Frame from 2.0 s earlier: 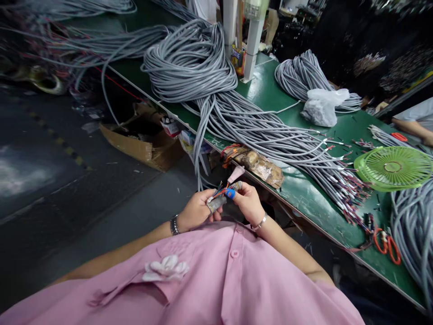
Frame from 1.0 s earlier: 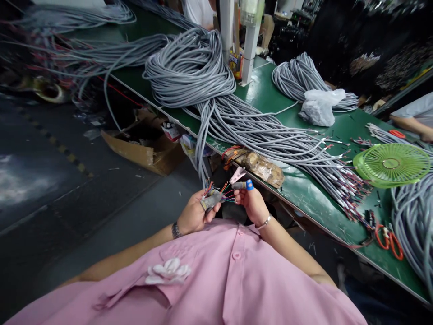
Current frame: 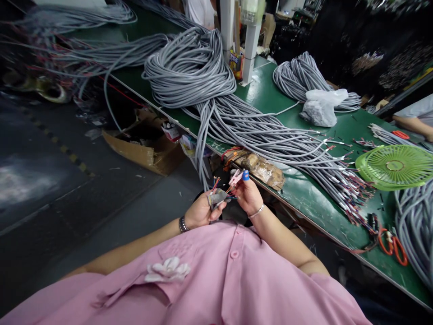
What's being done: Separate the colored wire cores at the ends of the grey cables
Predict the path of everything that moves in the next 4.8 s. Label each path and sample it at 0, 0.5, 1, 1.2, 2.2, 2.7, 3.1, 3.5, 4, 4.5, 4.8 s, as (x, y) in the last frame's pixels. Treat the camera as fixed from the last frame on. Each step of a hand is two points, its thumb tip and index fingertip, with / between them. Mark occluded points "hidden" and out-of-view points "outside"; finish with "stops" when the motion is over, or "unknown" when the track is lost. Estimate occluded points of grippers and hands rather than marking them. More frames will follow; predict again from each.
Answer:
bunch of grey cables with colored wire ends: (214, 192) (212, 194) (213, 192) (213, 192) (212, 192) (214, 192) (210, 194) (211, 193) (212, 193) (210, 197) (217, 203)
left hand: (224, 194)/(224, 198) (222, 198)/(223, 199) (223, 192)/(223, 197) (224, 194)/(222, 198) (221, 193)/(220, 195) (222, 194)/(222, 196) (217, 196)/(218, 197) (220, 194)/(220, 195) (221, 195)/(220, 199) (222, 204)/(218, 205) (227, 212)/(226, 211)
right hand: (246, 170)/(235, 174) (245, 173)/(235, 175) (244, 172)/(235, 174) (245, 172)/(235, 176) (247, 170)/(232, 178) (245, 170)/(233, 174) (245, 174)/(234, 177) (244, 173)/(234, 176) (242, 171)/(234, 174) (232, 193)/(228, 193) (224, 200)/(225, 198)

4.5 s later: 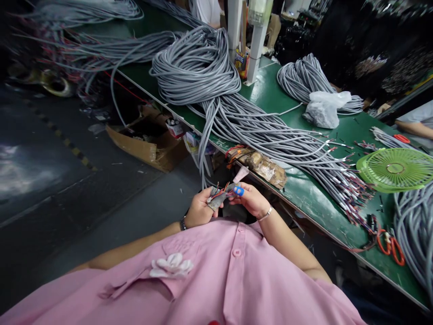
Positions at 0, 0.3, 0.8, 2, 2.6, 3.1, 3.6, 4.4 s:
bunch of grey cables with colored wire ends: (214, 192) (221, 198) (217, 191) (208, 187) (216, 187) (218, 188) (215, 191) (218, 194)
left hand: (226, 199)/(222, 201) (230, 208)/(229, 207) (226, 195)/(223, 199) (218, 189)/(216, 191) (225, 191)/(224, 192) (227, 192)/(226, 195) (223, 194)/(222, 198) (228, 197)/(227, 202)
right hand: (236, 189)/(232, 190) (228, 196)/(229, 194) (232, 196)/(232, 192) (238, 185)/(233, 187) (249, 170)/(237, 176) (251, 169)/(237, 174) (245, 185)/(236, 188) (231, 194)/(233, 194)

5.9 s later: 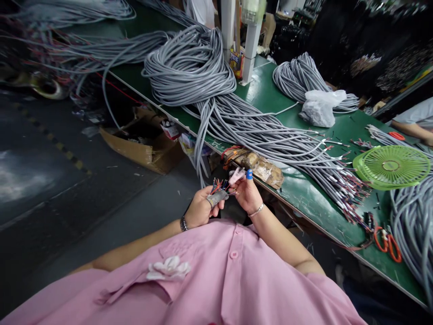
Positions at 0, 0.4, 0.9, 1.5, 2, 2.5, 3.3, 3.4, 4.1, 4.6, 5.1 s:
left hand: (223, 193)/(223, 198) (223, 196)/(222, 201) (223, 194)/(223, 200) (226, 193)/(226, 200) (228, 193)/(226, 200) (220, 195)/(220, 200) (223, 189)/(222, 193) (223, 190)/(223, 193) (227, 204)/(225, 207) (224, 197)/(223, 201) (224, 202)/(223, 206)
right hand: (249, 169)/(236, 175) (242, 174)/(237, 178) (241, 173)/(240, 179) (245, 168)/(236, 175) (247, 168)/(234, 174) (243, 172)/(234, 175) (244, 168)/(234, 172) (244, 168)/(234, 172) (229, 197)/(229, 196) (241, 192)/(237, 188) (223, 198)/(226, 196)

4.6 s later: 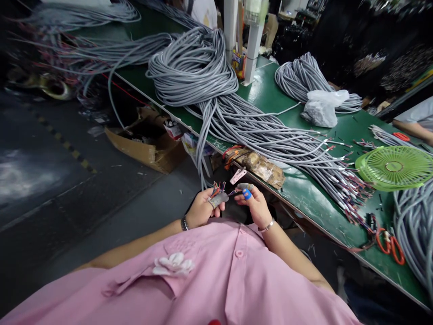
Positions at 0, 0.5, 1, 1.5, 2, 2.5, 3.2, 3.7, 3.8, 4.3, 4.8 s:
bunch of grey cables with colored wire ends: (216, 192) (217, 197) (208, 189) (212, 193) (212, 191) (211, 189) (217, 186) (216, 187) (217, 187) (216, 191) (217, 187)
left hand: (225, 196)/(224, 200) (226, 201)/(224, 205) (217, 190)/(216, 193) (221, 196)/(221, 202) (221, 193)/(220, 199) (221, 190)/(223, 195) (227, 188)/(227, 193) (226, 188)/(227, 193) (226, 188)/(227, 193) (224, 192)/(226, 196) (225, 189)/(226, 192)
right hand: (242, 192)/(238, 187) (224, 197)/(228, 195) (223, 193)/(227, 193) (221, 189)/(226, 191) (225, 191)/(227, 192) (245, 176)/(234, 182) (244, 170)/(236, 174) (243, 171)/(237, 174) (243, 170)/(237, 173) (248, 170)/(236, 174) (244, 170)/(235, 173)

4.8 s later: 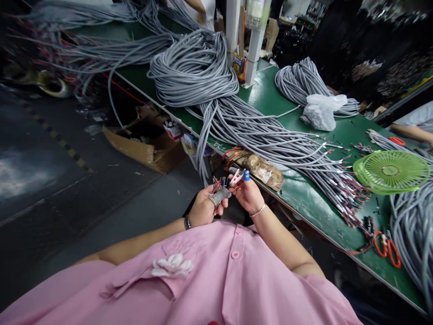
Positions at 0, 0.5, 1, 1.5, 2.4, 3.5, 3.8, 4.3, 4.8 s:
right hand: (245, 171)/(235, 174) (250, 170)/(235, 175) (244, 172)/(235, 176) (243, 172)/(237, 173) (229, 192)/(231, 193) (246, 169)/(234, 175) (246, 169)/(235, 174) (251, 178)/(238, 185) (242, 198)/(239, 202)

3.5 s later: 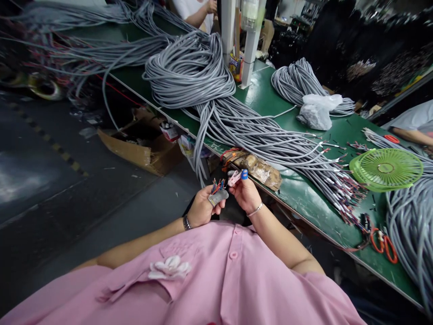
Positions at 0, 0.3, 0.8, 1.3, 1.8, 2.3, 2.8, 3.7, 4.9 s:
bunch of grey cables with colored wire ends: (216, 190) (218, 190) (214, 193) (218, 194) (223, 202) (224, 207) (221, 200) (217, 201) (220, 196)
left hand: (224, 192)/(223, 196) (226, 194)/(225, 197) (222, 196)/(226, 198) (227, 197)/(227, 191) (230, 212)/(232, 198) (230, 210)/(231, 213) (230, 205)/(226, 209) (226, 207)/(221, 210) (221, 195)/(223, 196)
right hand: (244, 170)/(232, 176) (244, 170)/(233, 175) (249, 178)/(236, 186) (240, 199)/(237, 202) (230, 200)/(232, 200) (230, 203)/(229, 199) (229, 200)/(230, 199) (222, 202)/(223, 197) (240, 174)/(235, 180)

